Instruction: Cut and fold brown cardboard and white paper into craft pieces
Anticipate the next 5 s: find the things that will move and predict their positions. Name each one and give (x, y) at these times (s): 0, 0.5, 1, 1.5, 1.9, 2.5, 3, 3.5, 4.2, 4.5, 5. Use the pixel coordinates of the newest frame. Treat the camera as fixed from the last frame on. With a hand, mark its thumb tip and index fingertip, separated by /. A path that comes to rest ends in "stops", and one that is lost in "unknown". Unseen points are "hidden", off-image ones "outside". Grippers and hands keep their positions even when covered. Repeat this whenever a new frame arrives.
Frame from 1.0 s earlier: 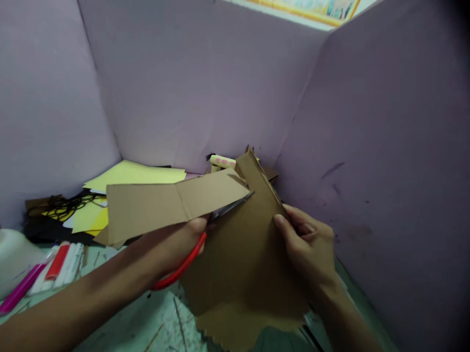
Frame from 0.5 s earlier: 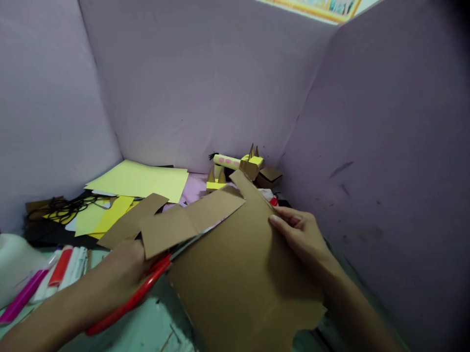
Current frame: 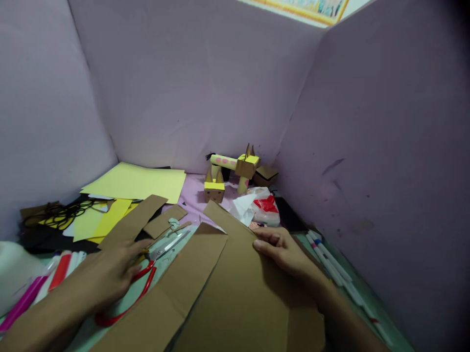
large brown cardboard sheet: (246, 293) (239, 312) (235, 325) (238, 322) (247, 293) (154, 160) (154, 184) stops
brown cardboard strip with one crease: (173, 293) (150, 319) (142, 326) (144, 318) (100, 265) (113, 257) (156, 271) (231, 247) (223, 254) (227, 254) (217, 259)
creased cardboard strip with white back: (134, 222) (134, 222) (134, 222) (134, 222) (134, 222) (134, 222) (134, 222) (134, 222) (154, 206) (200, 246) hidden
right hand: (252, 241)/(242, 237) (239, 257)/(229, 259) (230, 271)/(218, 272) (232, 266)/(226, 270) (264, 231)/(256, 226) (179, 154)/(182, 153) (161, 247)/(158, 252) (231, 247)/(226, 247) (228, 247)/(220, 251) (233, 248)/(224, 252) (224, 253)/(216, 255)

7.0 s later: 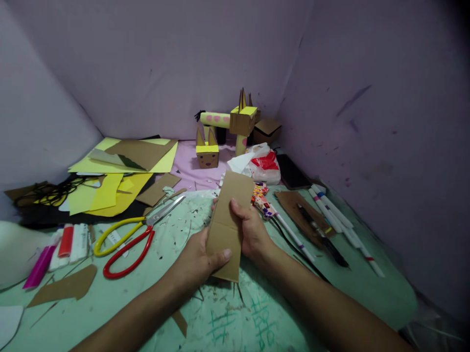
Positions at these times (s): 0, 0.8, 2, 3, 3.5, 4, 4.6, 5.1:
brown cardboard strip with one crease: (229, 226) (223, 227) (204, 253) hidden hidden hidden hidden hidden
creased cardboard strip with white back: hidden hidden (226, 239) (230, 251) (228, 250) stops
left hand: (238, 252)/(230, 235) (218, 223)/(211, 228) (219, 225)/(214, 229) (225, 234)/(223, 253) (221, 231)/(216, 253) (219, 231)/(218, 252) (219, 229)/(215, 252) (240, 250)/(239, 248)
right hand: (229, 198)/(222, 200) (228, 198)/(218, 203) (227, 201)/(231, 192) (238, 206)/(224, 190) (237, 210)/(232, 193) (236, 199)/(230, 193) (221, 215)/(213, 213) (226, 207)/(221, 206)

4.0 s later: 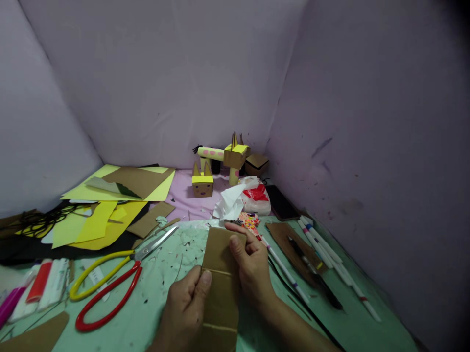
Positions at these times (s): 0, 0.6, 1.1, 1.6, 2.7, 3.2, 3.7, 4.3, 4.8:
creased cardboard strip with white back: (221, 291) (219, 295) (218, 295) (215, 277) (223, 279) (243, 283) (227, 277) (211, 295) (201, 272)
left hand: (211, 269)/(209, 294) (212, 266)/(207, 293) (232, 291)/(231, 288) (224, 281)/(220, 270) (221, 309)/(222, 298) unknown
right hand: (229, 235)/(224, 227) (215, 252)/(206, 248) (220, 242)/(214, 241) (211, 248)/(209, 248) (239, 236)/(223, 217) (242, 277)/(220, 246) (239, 237)/(232, 218) (236, 225)/(230, 225) (221, 244)/(217, 243)

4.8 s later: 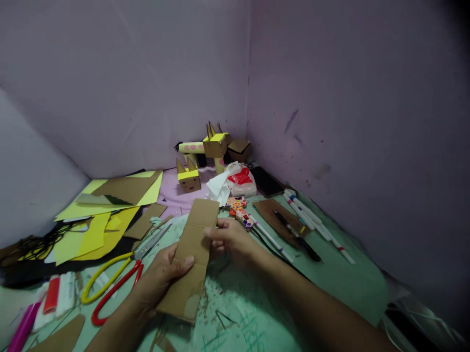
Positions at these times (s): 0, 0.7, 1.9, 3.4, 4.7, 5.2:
brown cardboard strip with one crease: hidden hidden (200, 242) (196, 225) hidden hidden
creased cardboard strip with white back: (191, 257) (192, 257) (146, 226) (194, 284) (185, 290) (190, 273)
left hand: (198, 258)/(203, 245) (200, 257)/(203, 244) (152, 236)/(151, 225) (187, 260)/(197, 247) (186, 260)/(199, 255) (182, 238)/(175, 229)
right hand: (204, 230)/(202, 230) (206, 226)/(201, 238) (214, 218)/(215, 230) (199, 241)/(207, 255) (192, 243)/(199, 255) (193, 238)/(199, 250)

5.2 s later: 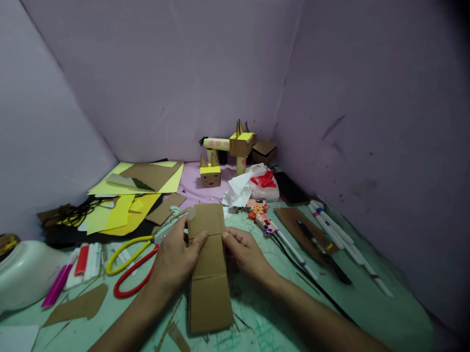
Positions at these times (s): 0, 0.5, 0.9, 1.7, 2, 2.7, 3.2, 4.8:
creased cardboard strip with white back: (209, 266) (208, 278) (222, 270) (212, 265) (205, 280) (212, 263) (234, 226) (240, 244)
left hand: (204, 230)/(196, 220) (211, 236)/(202, 221) (216, 247)/(210, 228) (199, 233)/(202, 234) (195, 221)/(194, 224) (205, 220)/(204, 218) (222, 276)/(204, 302) unknown
right hand: (217, 232)/(220, 246) (222, 230)/(222, 241) (226, 234)/(217, 232) (216, 239)/(207, 236) (199, 245)/(193, 247) (211, 238)/(209, 248) (239, 211)/(235, 210) (255, 224)/(237, 207)

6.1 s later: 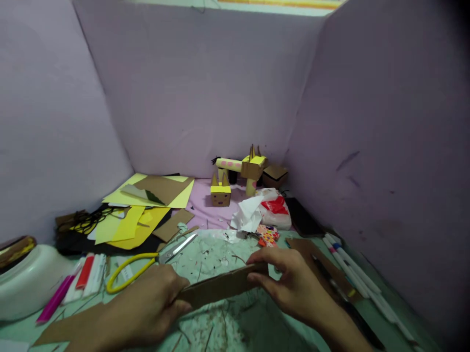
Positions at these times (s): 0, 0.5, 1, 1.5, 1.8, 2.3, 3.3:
scissors with red and yellow handles: (153, 261) (153, 261) (153, 261) (153, 261) (153, 261) (156, 264) (152, 272)
creased cardboard strip with white back: (219, 287) (204, 303) (220, 293) (219, 313) (219, 319) (224, 302) (226, 303)
left hand: (188, 301)/(177, 311) (184, 314)/(173, 332) (200, 264)/(195, 272) (209, 278)/(204, 285) (212, 275)/(204, 279) (156, 277)/(165, 255) (238, 298)/(234, 295)
right hand: (251, 275)/(247, 270) (205, 298)/(203, 296) (215, 268)/(229, 272) (207, 284)/(202, 283) (210, 278)/(203, 280) (229, 251)/(225, 249) (239, 248)/(241, 247)

